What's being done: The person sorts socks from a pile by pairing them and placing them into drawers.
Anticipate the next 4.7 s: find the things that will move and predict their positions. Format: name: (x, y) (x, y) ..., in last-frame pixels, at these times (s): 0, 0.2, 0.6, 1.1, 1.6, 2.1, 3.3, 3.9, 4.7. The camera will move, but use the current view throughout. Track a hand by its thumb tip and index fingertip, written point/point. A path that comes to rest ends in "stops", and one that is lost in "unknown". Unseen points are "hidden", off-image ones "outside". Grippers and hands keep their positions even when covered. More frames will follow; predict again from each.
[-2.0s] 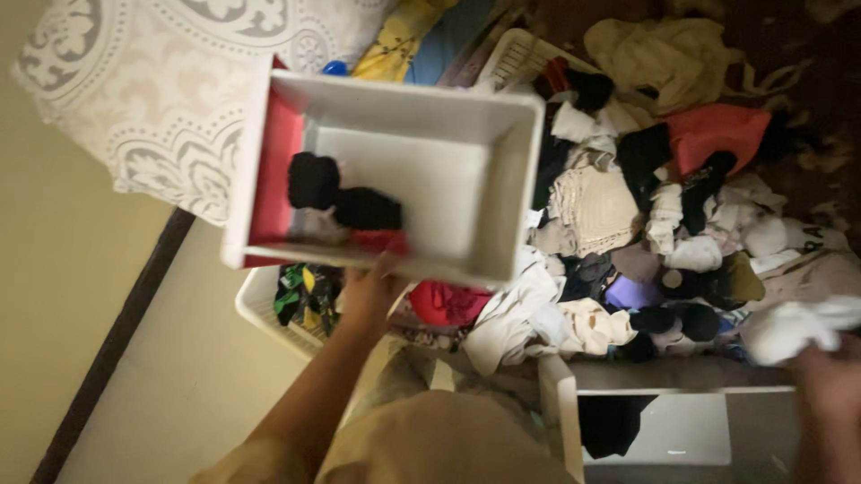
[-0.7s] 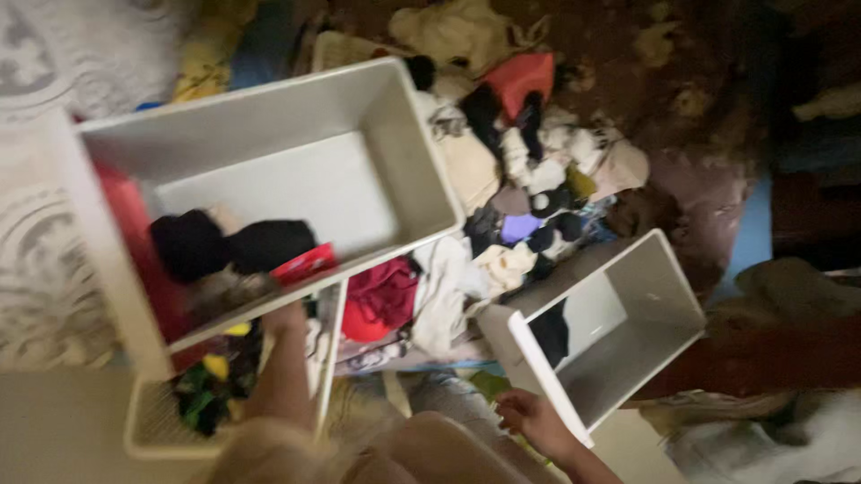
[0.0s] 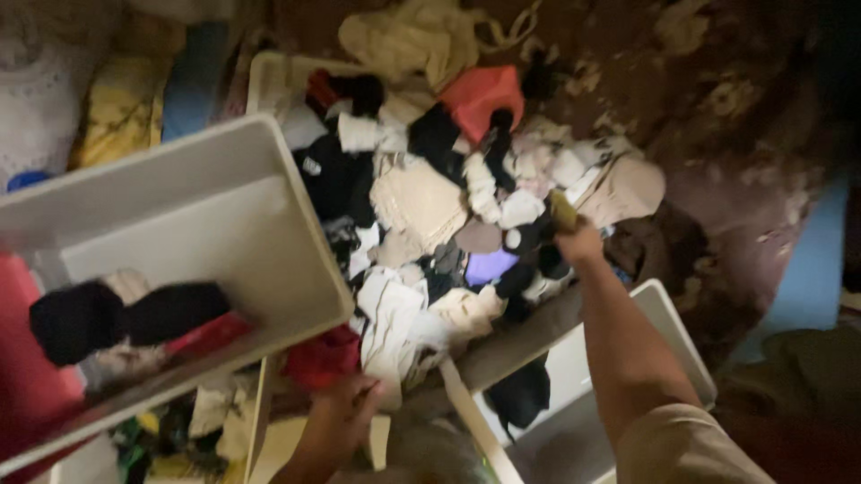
olive yellow socks: (562, 211) (554, 229) (412, 409) (447, 465) (370, 476) (371, 455) (357, 419) (281, 435) (515, 402)
black bra: (519, 393) (519, 393) (519, 393) (519, 393) (519, 393) hidden (572, 399) (256, 238) (259, 258)
left hand: (379, 392)/(376, 388) (395, 376)/(392, 373) (422, 388)/(418, 350) (382, 398)/(383, 388) (388, 405)/(393, 401) (375, 415)/(382, 395) (342, 404)/(348, 394) (274, 419)/(290, 405) (318, 377)/(331, 344)
right hand: (557, 233)/(576, 211) (561, 242)/(562, 241) (477, 357)/(454, 344) (492, 428)/(494, 403) (429, 408)/(425, 398) (490, 373)/(489, 371) (606, 433)/(603, 387) (291, 231)/(284, 208) (513, 405)/(533, 389)

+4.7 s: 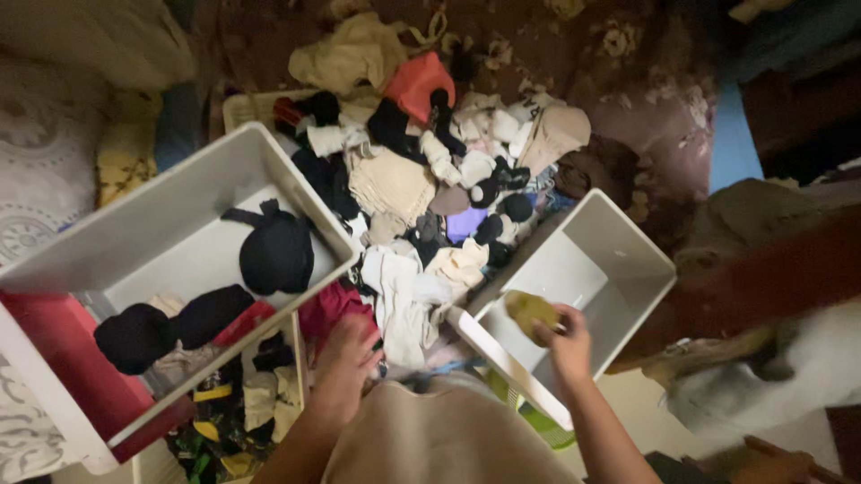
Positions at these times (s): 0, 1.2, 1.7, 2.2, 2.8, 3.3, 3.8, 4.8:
olive yellow socks: (531, 313) (520, 307) (516, 310) stops
cream cloth: (460, 263) (460, 263) (446, 277) (416, 285) stops
black socks with white patch: (484, 192) (484, 192) (484, 192) (496, 195) (464, 244) (315, 366) hidden hidden
left hand: (356, 340)/(359, 316) (312, 341)/(324, 330) (364, 387)/(361, 386) (422, 303)/(428, 313) (441, 276)/(435, 264) (327, 375)/(331, 360) (266, 382)/(228, 365) (421, 307)/(421, 304)
right hand: (532, 325)/(545, 308) (529, 310)/(539, 291) (443, 278)/(445, 278) (476, 218)/(480, 202) (477, 265)/(487, 244) (352, 372)/(353, 352) (397, 392)/(390, 379) (498, 233)/(496, 232)

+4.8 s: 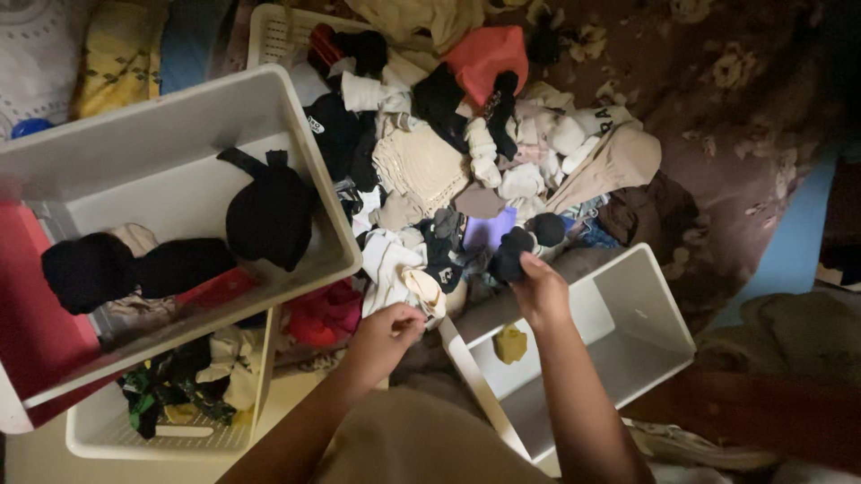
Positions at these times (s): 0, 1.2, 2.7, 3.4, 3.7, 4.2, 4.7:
black ankle sock pair: (511, 255) (406, 342) (303, 363) (265, 365) (303, 385) (373, 434) (384, 434)
left hand: (422, 324)/(423, 319) (355, 325)/(367, 326) (268, 338)/(282, 328) (187, 404)/(200, 381) (236, 412)/(230, 381) (328, 421)/(358, 404) (311, 395)/(338, 392)
right hand: (523, 260)/(522, 256) (445, 317)/(428, 312) (444, 348)/(428, 386) (326, 364)/(329, 356) (375, 412)/(392, 401) (428, 475)/(455, 463) (458, 478)/(468, 451)

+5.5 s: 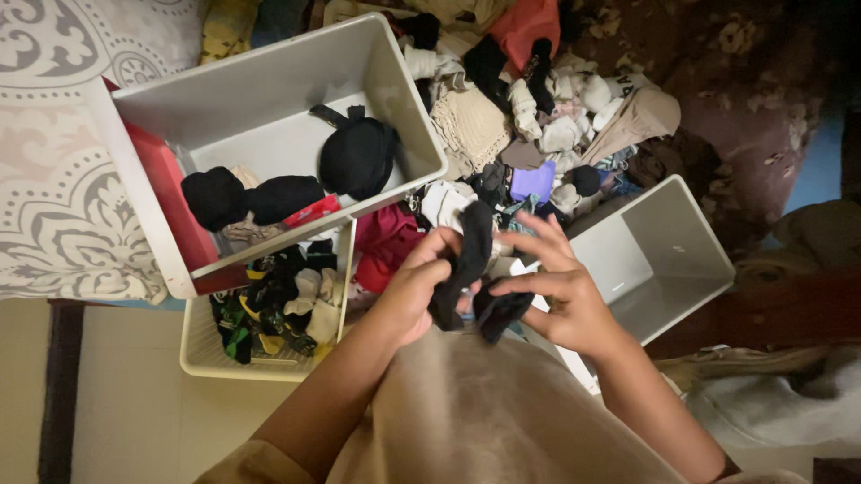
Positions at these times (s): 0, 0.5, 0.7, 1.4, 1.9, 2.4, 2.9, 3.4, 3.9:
black ankle sock pair: (474, 276) (471, 329) (486, 318) (488, 287) (513, 280) (567, 270) (597, 283) (547, 286) (547, 286)
dark rolled sock ball: (584, 180) (584, 180) (584, 180) (584, 180) (584, 180) (584, 180) (584, 180) (591, 178) (572, 194)
left hand: (454, 271)/(462, 255) (449, 308)/(462, 312) (467, 319)/(469, 315) (485, 282)/(481, 276) (503, 289)/(510, 284) (556, 270)/(553, 261) (578, 288)/(576, 287) (568, 241)/(567, 252) (553, 205)/(546, 193)
right hand: (511, 306)/(496, 291) (508, 325)/(496, 307) (514, 313)/(504, 298) (495, 295)/(519, 284) (536, 312)/(546, 302) (576, 306)/(585, 296) (590, 297)/(606, 296) (570, 194)/(573, 190) (597, 202)/(607, 190)

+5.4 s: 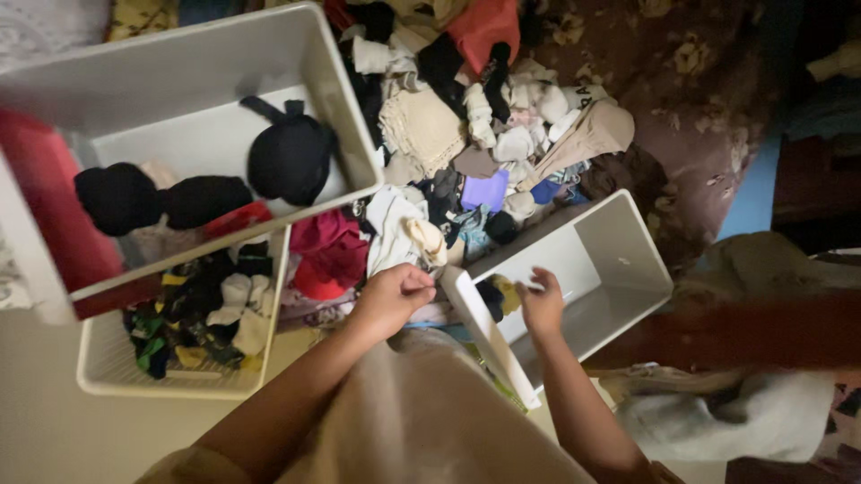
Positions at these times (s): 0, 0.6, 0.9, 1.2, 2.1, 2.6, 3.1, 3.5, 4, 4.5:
purple packet: (484, 191) (497, 193) (524, 193) (370, 204) (155, 249) (149, 228) stops
blue plaid cloth: (471, 230) (471, 230) (474, 228) (479, 226) (490, 220) (520, 224) (459, 269) (424, 287) (423, 302) (410, 276)
left hand: (433, 291)/(429, 286) (425, 274)/(424, 276) (424, 253)/(413, 246) (323, 218)/(316, 193) (120, 232)/(117, 229) (422, 229)/(419, 190) (411, 210)/(423, 222) (351, 219)/(344, 238) (340, 270)/(334, 260) (383, 267)/(393, 266)
right hand: (518, 282)/(531, 270) (505, 184)/(514, 183) (528, 196)/(532, 189) (436, 216)/(435, 191) (494, 220)/(487, 212) (565, 199)/(568, 191) (534, 239)/(538, 224) (514, 302)/(503, 283) (538, 258)/(540, 264) (389, 354)/(384, 325)

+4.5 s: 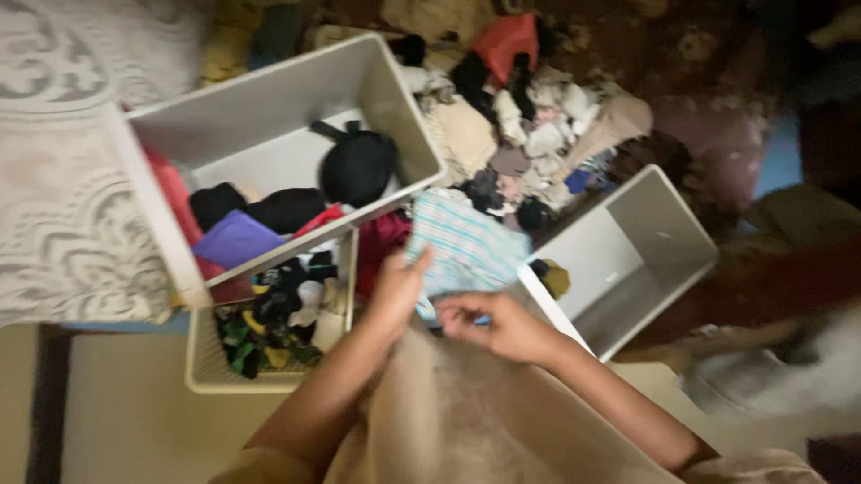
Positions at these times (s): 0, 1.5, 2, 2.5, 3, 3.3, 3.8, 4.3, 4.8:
cream cloth: (476, 226) (476, 226) (505, 209) (430, 260) (434, 212) stops
blue plaid cloth: (460, 253) (575, 295) stops
black sock with white logo: (490, 210) (490, 210) (499, 213) (506, 216) (512, 203) (503, 236) (480, 245) (495, 258) (491, 271)
left hand: (434, 248)/(442, 249) (456, 282)/(454, 293) (480, 261)/(463, 235) (425, 263)/(408, 246) (464, 234)/(462, 232) (488, 213)/(494, 212) (470, 234)/(455, 219) (457, 276)/(437, 253) (467, 296)/(481, 268)
right hand: (453, 321)/(444, 298) (532, 227)/(528, 221) (518, 210)/(519, 195) (496, 239)/(491, 229) (521, 214)/(527, 204) (518, 249)/(532, 233) (507, 252)/(515, 242) (511, 271)/(520, 268) (520, 255)/(529, 250)

